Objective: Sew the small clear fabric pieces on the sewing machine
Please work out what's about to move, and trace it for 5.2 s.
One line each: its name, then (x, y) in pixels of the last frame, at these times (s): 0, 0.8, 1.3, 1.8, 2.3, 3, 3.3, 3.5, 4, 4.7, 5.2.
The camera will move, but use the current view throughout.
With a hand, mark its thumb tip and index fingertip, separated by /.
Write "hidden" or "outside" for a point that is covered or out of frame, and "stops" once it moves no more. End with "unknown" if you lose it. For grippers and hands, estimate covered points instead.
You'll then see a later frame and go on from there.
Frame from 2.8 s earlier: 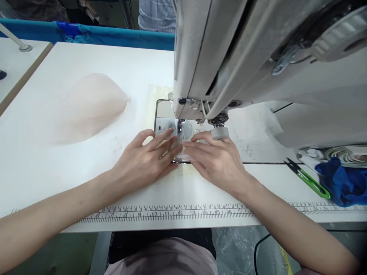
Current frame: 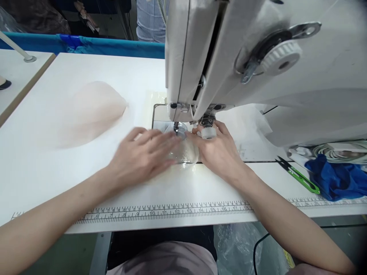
sheer white fabric piece: (181, 147) (177, 145) (177, 143) (177, 143) (174, 144) (174, 140) (173, 137) (172, 135) (171, 130) (151, 136) (89, 181)
left hand: (169, 152)/(175, 137) (174, 154)/(178, 139) (176, 156)/(177, 138) (174, 152)/(177, 138) (170, 154)/(175, 144) (169, 149)/(176, 139) (169, 155)/(177, 146) (170, 154)/(176, 144) (172, 152)/(175, 139) (144, 136)/(146, 141) (75, 149)/(90, 157)
right hand: (202, 139)/(192, 143) (195, 144)/(179, 141) (194, 144)/(180, 138) (190, 142)/(180, 138) (181, 154)/(177, 147) (180, 151)/(177, 142) (180, 151)/(177, 143) (181, 149)/(178, 141) (180, 147)/(176, 137) (188, 145)/(174, 138) (103, 147)/(99, 159)

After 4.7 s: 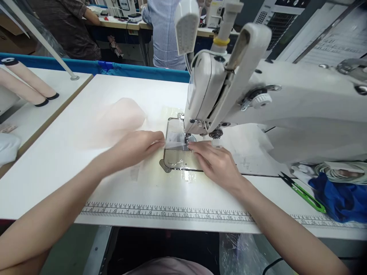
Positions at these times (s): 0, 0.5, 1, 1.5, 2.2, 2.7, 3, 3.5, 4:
sheer white fabric piece: (167, 144) (122, 175) (106, 170) (135, 198) (171, 237) (185, 245) (190, 244) (192, 249) (189, 252)
left hand: (162, 143)/(162, 148) (117, 148)/(122, 155) (102, 146)/(106, 151) (121, 242)/(131, 233) (168, 203)/(170, 202) (183, 227)/(181, 212) (183, 234)/(182, 228) (184, 249)/(182, 227) (184, 251)/(182, 230)
right hand: (199, 153)/(187, 146) (137, 148)/(130, 157) (118, 152)/(120, 156) (157, 168)/(147, 170) (186, 212)/(182, 192) (190, 215)/(187, 199) (190, 216)/(188, 201) (193, 216)/(193, 202) (188, 224)/(187, 226)

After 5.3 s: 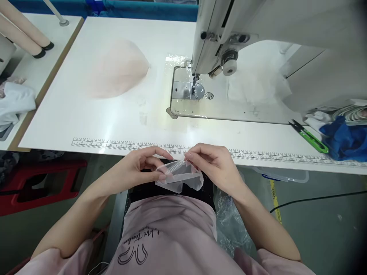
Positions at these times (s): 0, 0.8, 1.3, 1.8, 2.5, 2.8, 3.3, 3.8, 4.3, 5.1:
sheer white fabric piece: (179, 175) (170, 177) (171, 175) (169, 173) (163, 187) (163, 186) (163, 187) (163, 187) (168, 183) (190, 183)
green thread snips: (310, 137) (312, 136) (313, 135) (252, 153) (187, 167) (186, 168) (187, 168) (187, 168) (192, 170) (203, 166)
left hand: (168, 174)/(172, 160) (165, 171)/(166, 162) (166, 162)/(167, 157) (163, 162)/(167, 160) (170, 170)/(171, 174) (169, 166)/(171, 173) (170, 168)/(172, 175) (170, 167)/(173, 175) (173, 165)/(174, 174) (192, 167)/(185, 173)
right hand: (186, 155)/(187, 164) (284, 130)/(279, 122) (306, 137)/(305, 128) (238, 155)/(233, 137) (173, 173)/(173, 161) (182, 172)/(178, 160) (183, 172)/(181, 162) (182, 172)/(181, 162) (178, 175)/(178, 165) (206, 158)/(195, 160)

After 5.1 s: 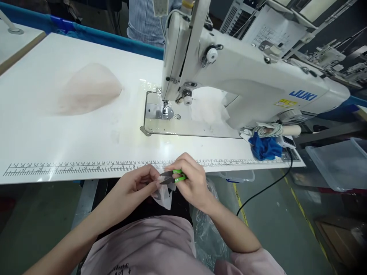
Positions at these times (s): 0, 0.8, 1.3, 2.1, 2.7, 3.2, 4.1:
sheer white fabric piece: (163, 195) (167, 198) (164, 199) (171, 187) (164, 187) (161, 192) (155, 185)
green thread snips: (174, 176) (189, 168) (224, 161) (199, 168) (199, 179) (211, 164) (286, 180)
left hand: (165, 179)/(159, 186) (170, 183)/(167, 188) (166, 187)/(160, 193) (166, 193)/(164, 183) (152, 182)/(153, 185) (153, 187)/(153, 195) (143, 177)/(151, 175)
right hand: (176, 169)/(167, 172) (174, 167)/(176, 172) (212, 150)/(214, 152) (178, 167)/(178, 174) (177, 186)/(179, 190) (192, 162)/(192, 173) (281, 177)/(264, 160)

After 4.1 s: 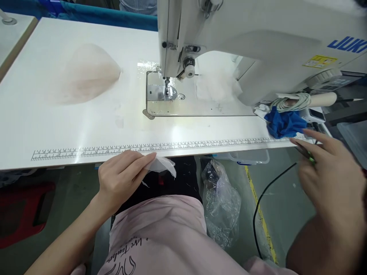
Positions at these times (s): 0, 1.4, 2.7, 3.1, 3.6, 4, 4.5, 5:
sheer white fabric piece: (161, 166) (172, 168) (170, 169) (170, 170) (167, 176) (168, 177) (168, 176) (164, 173)
green thread snips: (308, 156) (197, 180) (189, 174) (183, 168) (170, 164) (169, 167) (168, 166) (236, 129)
left hand: (149, 158)/(156, 156) (162, 164)/(167, 166) (163, 165)/(168, 165) (162, 165)/(166, 165) (164, 167)/(166, 170) (164, 168)/(168, 169) (165, 167)/(168, 169) (162, 161)/(166, 164)
right hand: (301, 153)/(282, 136) (181, 172)/(181, 172) (179, 168)/(175, 171) (182, 171)/(175, 155) (179, 165)/(169, 156) (178, 166)/(165, 161) (176, 166)/(165, 161) (227, 128)/(228, 116)

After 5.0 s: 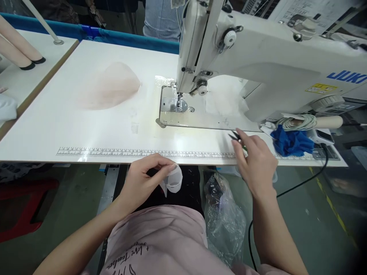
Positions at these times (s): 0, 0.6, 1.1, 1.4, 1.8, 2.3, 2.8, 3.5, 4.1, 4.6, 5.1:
sheer white fabric piece: (173, 179) (179, 163) (186, 156) (185, 160) (183, 160) (182, 158) (182, 160) (183, 161) (187, 155) (181, 132) (182, 129)
green thread snips: (241, 143) (256, 134) (257, 137) stops
left hand: (172, 167)/(175, 170) (180, 141)/(180, 141) (176, 149)/(182, 151) (177, 158)/(181, 163) (175, 159)/(178, 163) (176, 154)/(179, 158) (178, 154)/(179, 156) (178, 154)/(181, 159) (180, 134)/(178, 134) (173, 126)/(178, 124) (174, 123)/(180, 118)
right hand: (232, 142)/(234, 130) (249, 128)/(247, 127) (194, 146)/(187, 138) (187, 154)/(182, 148) (189, 157)/(183, 157) (190, 160)/(186, 160) (191, 162)/(186, 161) (190, 159)/(186, 161) (185, 127)/(186, 131) (180, 114)/(179, 118) (195, 112)/(180, 109)

